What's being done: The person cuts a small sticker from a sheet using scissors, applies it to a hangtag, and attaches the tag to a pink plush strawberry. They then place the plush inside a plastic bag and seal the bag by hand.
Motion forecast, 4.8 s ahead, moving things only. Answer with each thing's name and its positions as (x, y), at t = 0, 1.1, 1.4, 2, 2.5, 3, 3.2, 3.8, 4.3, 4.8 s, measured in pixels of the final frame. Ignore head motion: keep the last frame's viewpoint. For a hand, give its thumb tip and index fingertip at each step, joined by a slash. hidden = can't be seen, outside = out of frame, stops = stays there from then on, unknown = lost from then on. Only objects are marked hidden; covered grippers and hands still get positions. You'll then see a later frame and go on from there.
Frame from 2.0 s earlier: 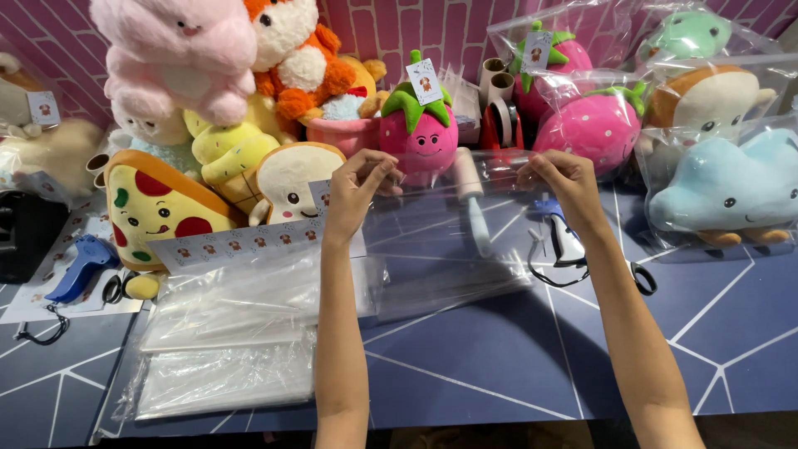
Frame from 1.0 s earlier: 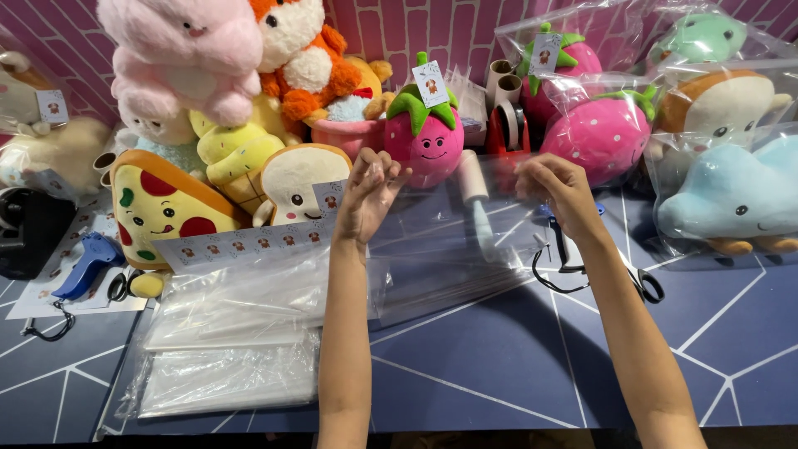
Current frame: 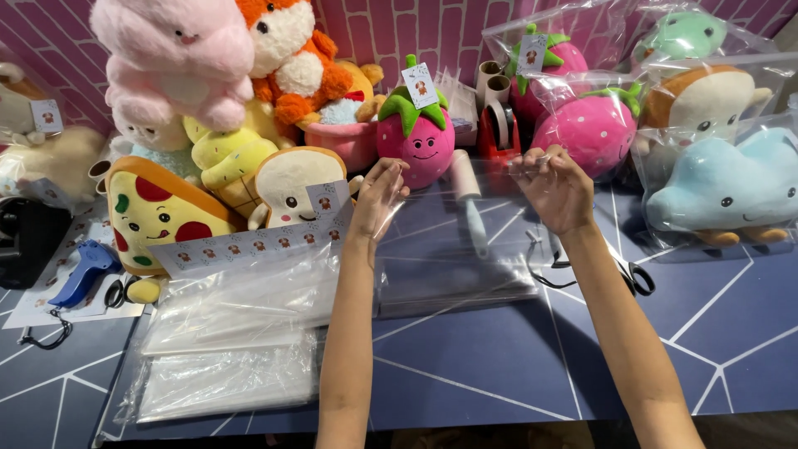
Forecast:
pink plush strawberry with hangtag: (415, 136) (408, 129) (417, 126) (470, 120) (478, 146) (466, 162) (458, 160) (461, 167) (467, 174) (482, 179)
clear plastic zip bag: (456, 234) (444, 222) (443, 222) (464, 240) (469, 244) (473, 247) (472, 246) (475, 242) (477, 241) (481, 236)
left hand: (397, 165)/(406, 165) (373, 184)/(379, 194) (370, 182)/(377, 192) (423, 176)/(430, 181) (422, 163)/(430, 163) (413, 165)/(434, 159) (401, 161)/(426, 160) (396, 171)/(418, 160) (406, 165)/(439, 159) (416, 169)/(443, 191)
right hand: (555, 155)/(548, 167) (424, 144)/(427, 75) (426, 138)/(437, 99) (499, 86)/(499, 83) (484, 119)/(497, 115) (475, 118)/(491, 122) (519, 113)/(492, 109) (508, 168)/(510, 169) (514, 156)/(522, 165) (533, 150)/(534, 161)

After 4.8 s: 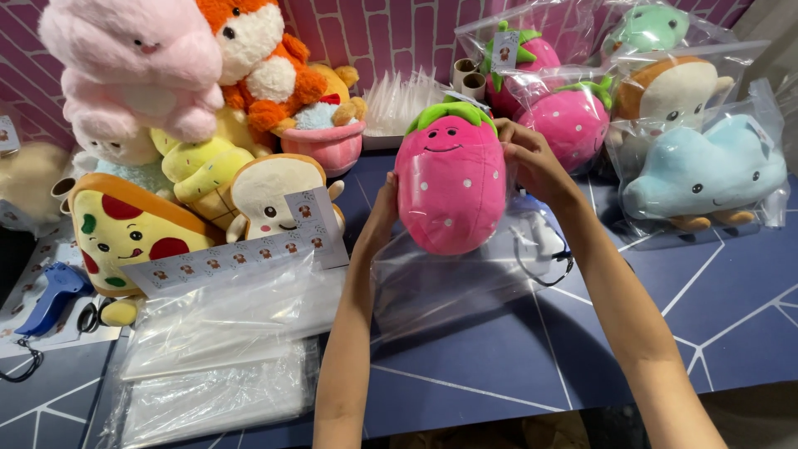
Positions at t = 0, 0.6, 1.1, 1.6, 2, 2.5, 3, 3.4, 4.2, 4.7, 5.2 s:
pink plush strawberry with hangtag: (450, 180) (448, 225) (441, 211) (445, 230) (429, 228) (445, 221) (441, 219) (445, 214) (440, 218) (434, 211) (443, 213)
clear plastic zip bag: (456, 234) (449, 232) (445, 228) (441, 211) (431, 200) (442, 195) (443, 194) (446, 189) stops
left hand: (388, 172)/(417, 192) (398, 167)/(406, 181) (425, 191)/(411, 206) (409, 162)/(395, 158) (388, 155)/(380, 160) (374, 158)/(375, 153) (347, 126)/(353, 135) (394, 166)/(403, 167) (350, 129)/(363, 134) (353, 100)/(365, 104) (373, 106)/(346, 98)
right hand: (501, 146)/(503, 158) (492, 141)/(485, 144) (473, 179)/(480, 129) (472, 142)/(482, 113) (514, 189)/(489, 120) (527, 148)/(516, 115) (542, 118)/(529, 121) (556, 111)/(534, 116) (550, 110)/(534, 109) (559, 116)/(543, 110) (528, 130)/(544, 71)

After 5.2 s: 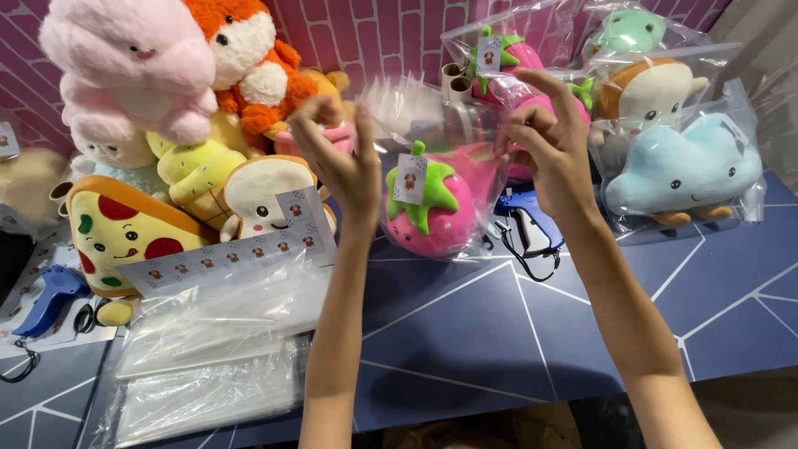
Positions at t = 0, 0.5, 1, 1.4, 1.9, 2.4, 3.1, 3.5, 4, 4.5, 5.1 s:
pink plush strawberry with hangtag: (429, 207) (461, 251) (421, 233) (444, 207) (468, 202) (473, 200) (463, 212) (454, 204) (452, 208) (436, 201) (427, 194)
clear plastic zip bag: (433, 181) (461, 226) (426, 210) (436, 186) (446, 175) (449, 175) (437, 186) (441, 176) (451, 188) (434, 181) (431, 177)
left hand: (360, 105)/(334, 98) (448, 150)/(439, 158) (393, 147)/(398, 148) (325, 137)/(344, 126) (429, 222)/(399, 184) (455, 250)/(413, 190) (459, 259)/(436, 206) (448, 250)/(415, 190) (394, 153)/(390, 148) (351, 131)/(354, 130) (342, 121)/(345, 112)
right hand: (507, 127)/(521, 70) (489, 88)/(468, 59) (495, 141)/(485, 135) (508, 135)/(509, 143) (505, 99)/(496, 105) (501, 103)/(494, 115) (499, 106)/(486, 121) (527, 110)/(516, 111) (543, 114)/(529, 117) (534, 113)/(520, 110) (527, 112)/(521, 109)

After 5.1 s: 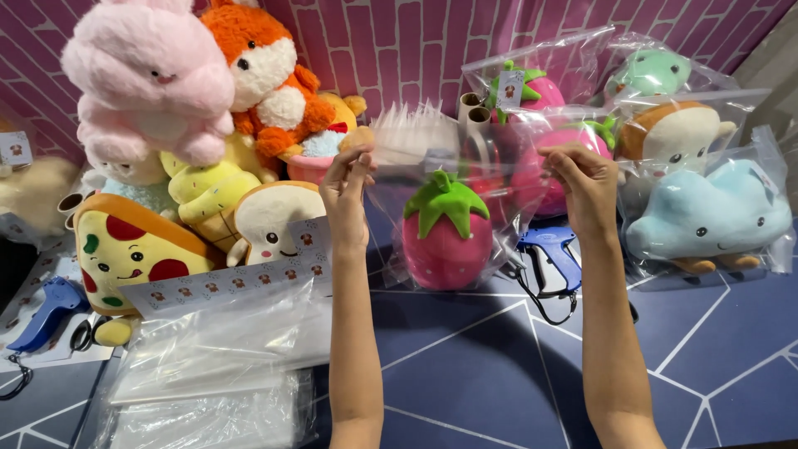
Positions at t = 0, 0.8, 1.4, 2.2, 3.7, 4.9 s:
left hand: (365, 155)/(368, 147) (364, 158)/(365, 155) (360, 168)/(369, 180) (369, 167)/(362, 144) (361, 164)/(367, 159) (375, 165)/(376, 157)
right hand: (554, 155)/(547, 151) (567, 162)/(565, 148) (581, 169)/(561, 170) (568, 151)/(573, 121) (563, 196)/(544, 140) (556, 170)/(543, 137)

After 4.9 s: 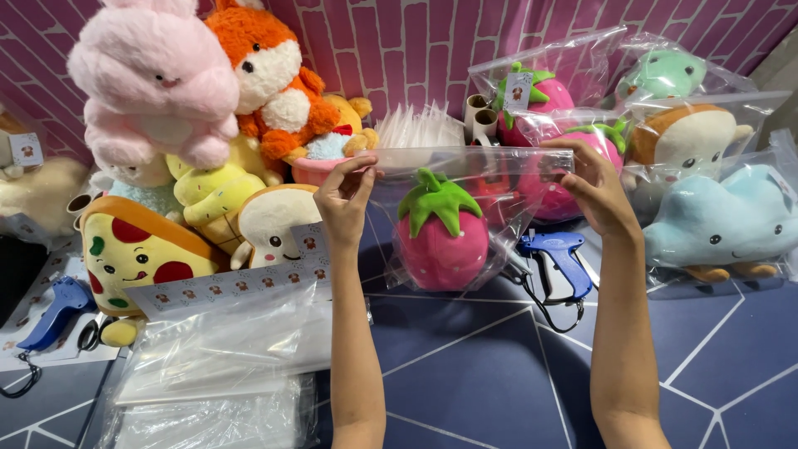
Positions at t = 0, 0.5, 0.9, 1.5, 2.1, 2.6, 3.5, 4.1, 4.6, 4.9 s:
left hand: (374, 170)/(375, 161) (374, 168)/(370, 166) (370, 167)/(376, 176) (362, 176)/(376, 182) (370, 173)/(361, 156) (369, 168)/(376, 166) (357, 168)/(359, 177) (364, 170)/(365, 177) (381, 185)/(374, 184) (389, 180)/(374, 182)
right hand: (558, 175)/(545, 140) (549, 169)/(549, 156) (556, 162)/(553, 158) (559, 169)/(541, 172) (550, 164)/(544, 163) (553, 147)/(548, 153) (553, 155)/(552, 161) (541, 155)/(540, 162) (557, 161)/(549, 168) (558, 165)/(551, 174)

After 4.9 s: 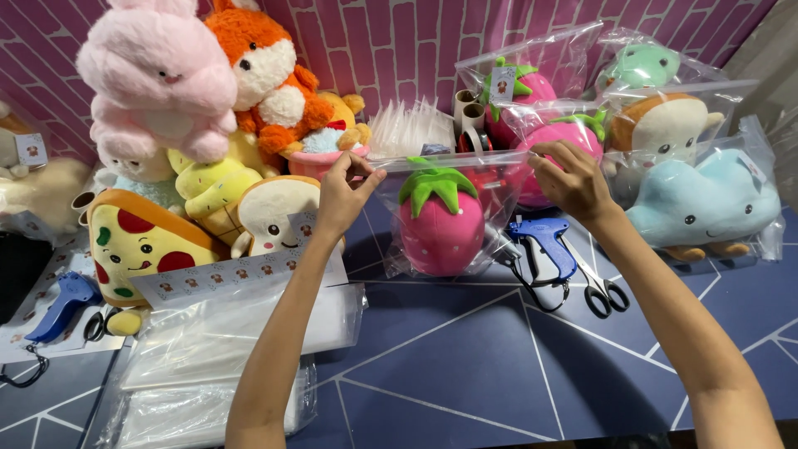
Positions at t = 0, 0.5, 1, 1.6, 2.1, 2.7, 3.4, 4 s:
left hand: (382, 172)/(368, 174) (381, 164)/(363, 155) (381, 167)/(377, 168) (367, 161)/(371, 163) (372, 165)/(370, 164) (463, 169)/(453, 147) (463, 164)/(454, 169) (462, 163)/(456, 169)
right hand: (541, 155)/(534, 164) (532, 164)/(535, 163) (529, 155)/(529, 154) (525, 152)/(518, 151) (531, 158)/(525, 156) (528, 161)/(521, 156) (518, 172)/(507, 175) (493, 177)/(495, 177)

